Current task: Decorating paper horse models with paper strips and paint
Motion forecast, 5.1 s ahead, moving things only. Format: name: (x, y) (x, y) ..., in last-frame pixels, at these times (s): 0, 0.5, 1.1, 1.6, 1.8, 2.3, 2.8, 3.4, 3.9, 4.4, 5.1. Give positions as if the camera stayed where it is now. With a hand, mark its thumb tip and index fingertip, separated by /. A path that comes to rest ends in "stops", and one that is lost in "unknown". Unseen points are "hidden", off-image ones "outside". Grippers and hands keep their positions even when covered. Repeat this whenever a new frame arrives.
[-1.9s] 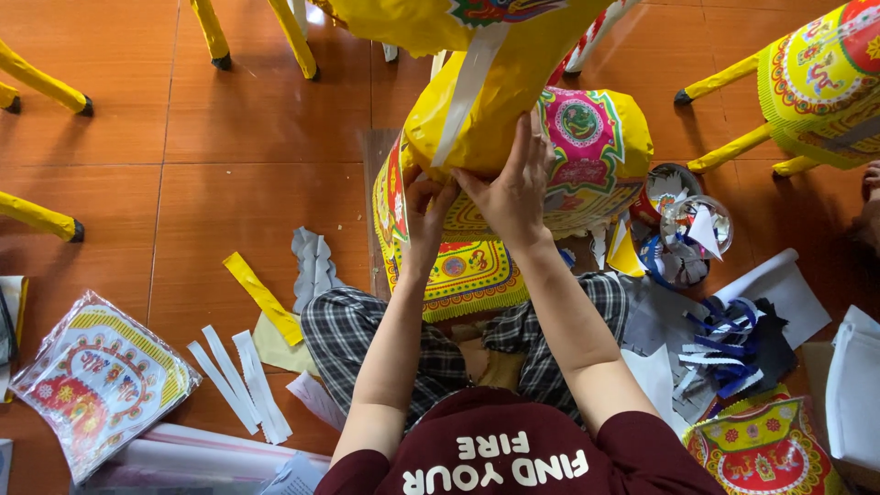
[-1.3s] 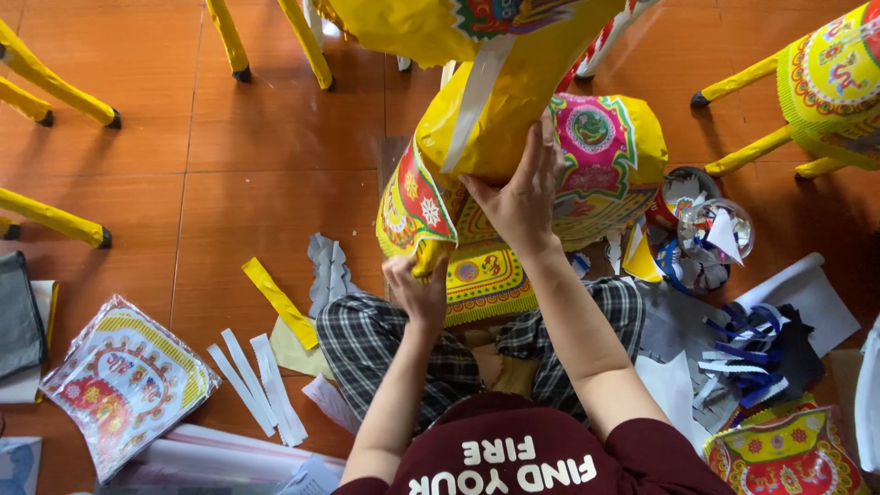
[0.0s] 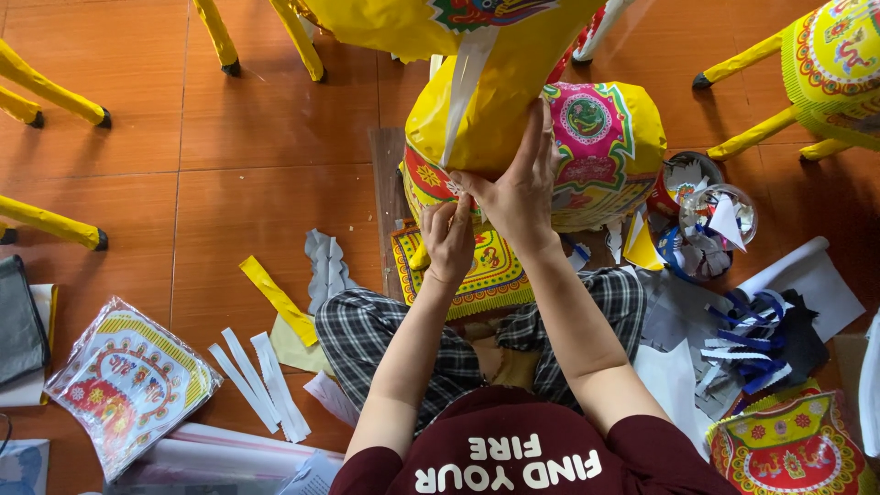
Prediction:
yellow paper horse with red mane: (506, 117) (505, 117) (511, 109) (511, 109) (511, 109) (511, 109) (511, 109) (504, 114) (504, 109) (509, 115) (393, 186)
red and yellow patterned paper chest panel: (429, 186) (431, 184) (433, 183) (438, 184) (442, 183) (457, 186) (453, 187) (440, 188) (444, 186) (428, 246) (428, 246)
left hand: (466, 205)/(471, 192) (469, 208)/(470, 189) (468, 208)/(470, 190) (462, 213)/(467, 194) (465, 214)/(470, 193) (485, 210)/(489, 190) (419, 227)/(407, 224) (444, 226)/(398, 196) (439, 232)/(400, 195) (426, 230)/(424, 217) (411, 267)/(424, 259)
right hand: (450, 173)/(532, 102) (454, 170)/(541, 100) (506, 143)/(573, 90) (499, 192)/(492, 184) (475, 211)/(466, 192) (489, 197)/(498, 191) (489, 167)/(509, 177) (476, 165)/(545, 109) (498, 170)/(539, 93) (496, 254)/(484, 263) (507, 187)/(487, 185)

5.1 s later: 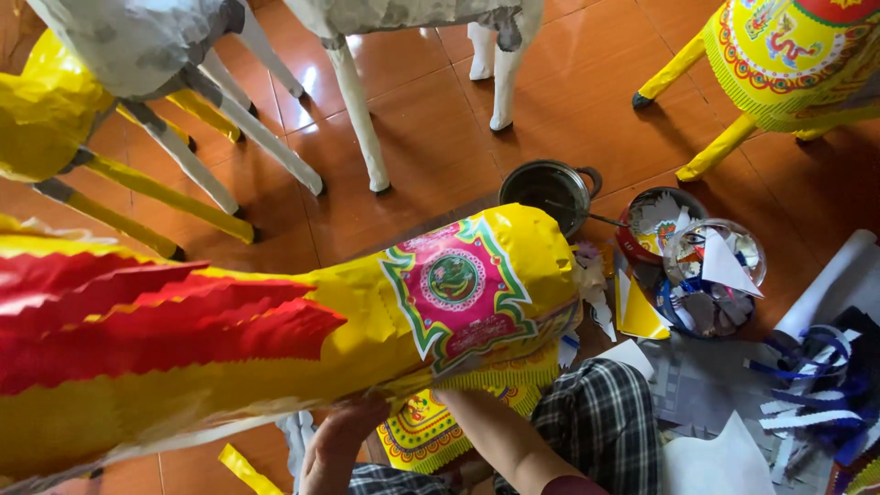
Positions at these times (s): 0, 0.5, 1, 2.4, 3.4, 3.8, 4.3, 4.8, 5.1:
yellow paper horse with red mane: (323, 330) (312, 317) (344, 294) (361, 286) (349, 326) (359, 318) (319, 322) (310, 326) (302, 328)
left hand: (379, 392)/(391, 378) (348, 416)/(392, 399) (375, 417)/(404, 406) (358, 415)/(345, 395) (377, 400)/(361, 384) (381, 395)/(362, 376) (376, 395)/(356, 380) (374, 401)/(360, 383) (372, 406)/(361, 383)
right hand: (444, 285)/(426, 289) (425, 321)/(402, 320) (423, 371)/(401, 372) (415, 412)/(416, 369) (470, 366)/(460, 340) (462, 379)/(478, 355) (431, 380)/(446, 354) (444, 377)/(443, 343) (446, 373)/(443, 343)

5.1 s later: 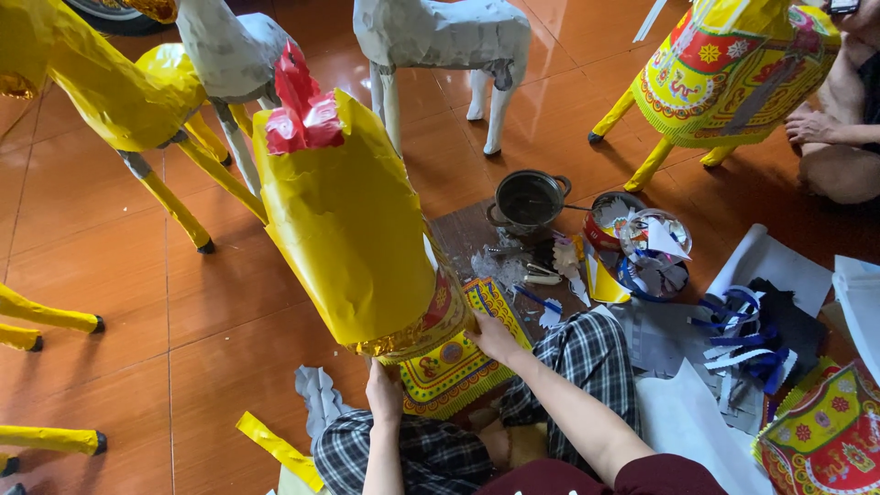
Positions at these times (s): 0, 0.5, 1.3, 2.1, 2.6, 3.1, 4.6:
yellow paper horse with red mane: (371, 254) (371, 255) (374, 224) (338, 220) (338, 220) (338, 220) (338, 250)
white paper rein strip: (429, 252) (429, 252) hidden hidden (365, 183) (383, 168) hidden
left hand: (395, 376)/(385, 355) (395, 361)/(382, 351) (391, 328)/(373, 309) (398, 417)/(395, 406) (399, 412)/(397, 403) (400, 413)/(395, 404) (411, 320)/(407, 324)
right hand: (466, 333)/(461, 312) (462, 319)/(466, 298) (446, 294)/(458, 273) (456, 292)/(458, 287) (368, 203)/(373, 184) (384, 186)/(388, 182) (405, 270)/(390, 247)

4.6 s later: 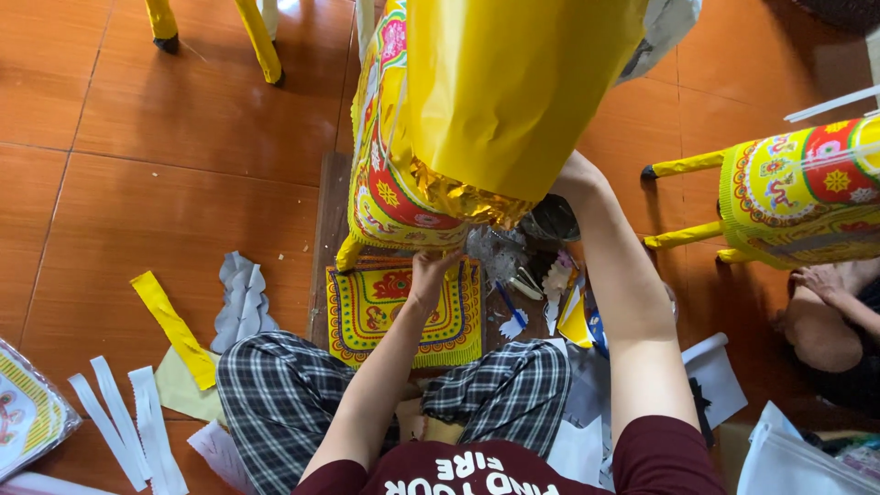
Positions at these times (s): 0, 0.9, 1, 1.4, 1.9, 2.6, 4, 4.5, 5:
yellow paper horse with red mane: (454, 144) (439, 151) (443, 151) (460, 158) (450, 147) (425, 115) (466, 106) (470, 97) (466, 90)
long dark glue brush: hidden hidden hidden hidden hidden hidden (691, 195) (733, 155) (695, 117)
left hand: (462, 250)/(453, 250) (464, 251)/(451, 235) (465, 252)/(454, 239) (402, 271)/(396, 266) (383, 266)/(370, 234) (344, 347)/(338, 338) (605, 144)/(481, 54) (588, 114)/(547, 72) (536, 116)/(502, 81)
right hand: (486, 197)/(483, 165) (480, 186)/(475, 143) (480, 186)/(474, 140) (501, 192)/(528, 122) (510, 233)/(525, 194) (553, 252)/(560, 242) (661, 262)/(656, 255) (748, 251)/(760, 223) (714, 212)/(724, 186)

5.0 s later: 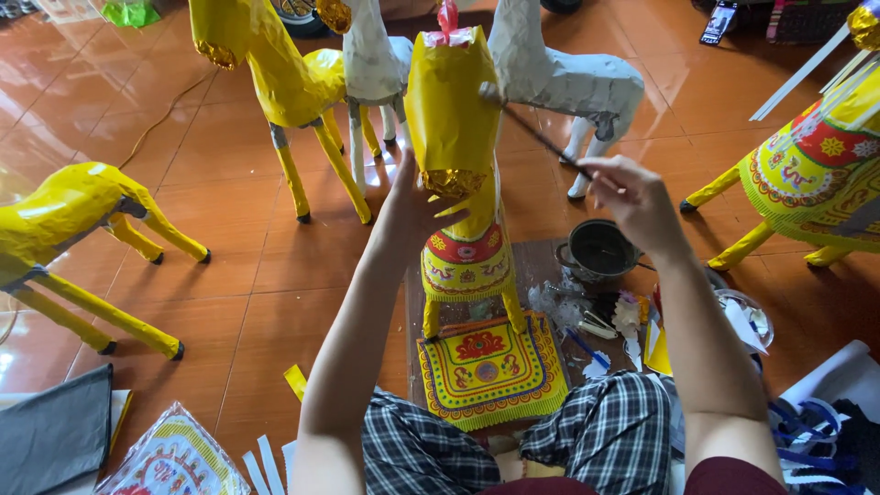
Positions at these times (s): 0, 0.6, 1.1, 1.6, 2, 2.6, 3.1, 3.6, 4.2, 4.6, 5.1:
long dark glue brush: (539, 135) (573, 125) (578, 142) (452, 88) (440, 71) (525, 101) (556, 122) (524, 68) (541, 84) (539, 95) (580, 211)
left hand: (405, 152)/(422, 155) (453, 212)/(451, 189) (444, 197)/(453, 209) (445, 209)/(451, 191) (452, 207)/(463, 187) (451, 205)/(464, 190) (457, 205)/(469, 190) (453, 204)/(466, 190) (452, 206)/(466, 190) (440, 206)/(454, 190) (407, 245)/(433, 217)
right hand: (594, 185)/(583, 166) (620, 178)/(611, 158) (628, 199)/(617, 176) (533, 47)/(521, 46) (499, 48)/(493, 45) (615, 80)/(604, 89) (618, 139)/(607, 128) (615, 63)/(622, 75) (603, 113)/(583, 88) (587, 132)/(573, 120) (624, 215)/(619, 211)

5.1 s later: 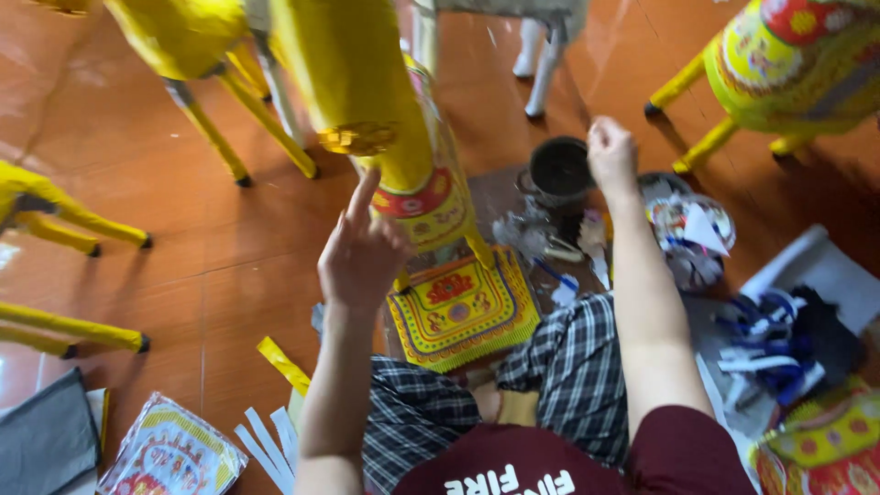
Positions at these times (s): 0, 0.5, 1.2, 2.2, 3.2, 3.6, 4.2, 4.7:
yellow paper horse with red mane: (385, 144) (385, 144) (385, 144) (394, 127) (392, 135) (396, 131) (387, 133) (387, 134)
long dark glue brush: (546, 133) (578, 187) (528, 182) (387, 213) (433, 187) (444, 193) (452, 160) (443, 144)
left hand: (344, 213)/(372, 173) (375, 376)/(372, 373) (386, 313)/(390, 306) (324, 163)/(392, 142) (309, 169)/(374, 144) (302, 169)/(373, 143) (294, 183)/(356, 163) (286, 190)/(354, 170)
right hand: (596, 131)/(591, 125) (574, 206)/(579, 208) (532, 224)/(528, 217) (421, 283)/(405, 269) (461, 261)/(450, 250) (459, 255)/(449, 246) (473, 202)/(470, 198) (469, 184)/(463, 182)

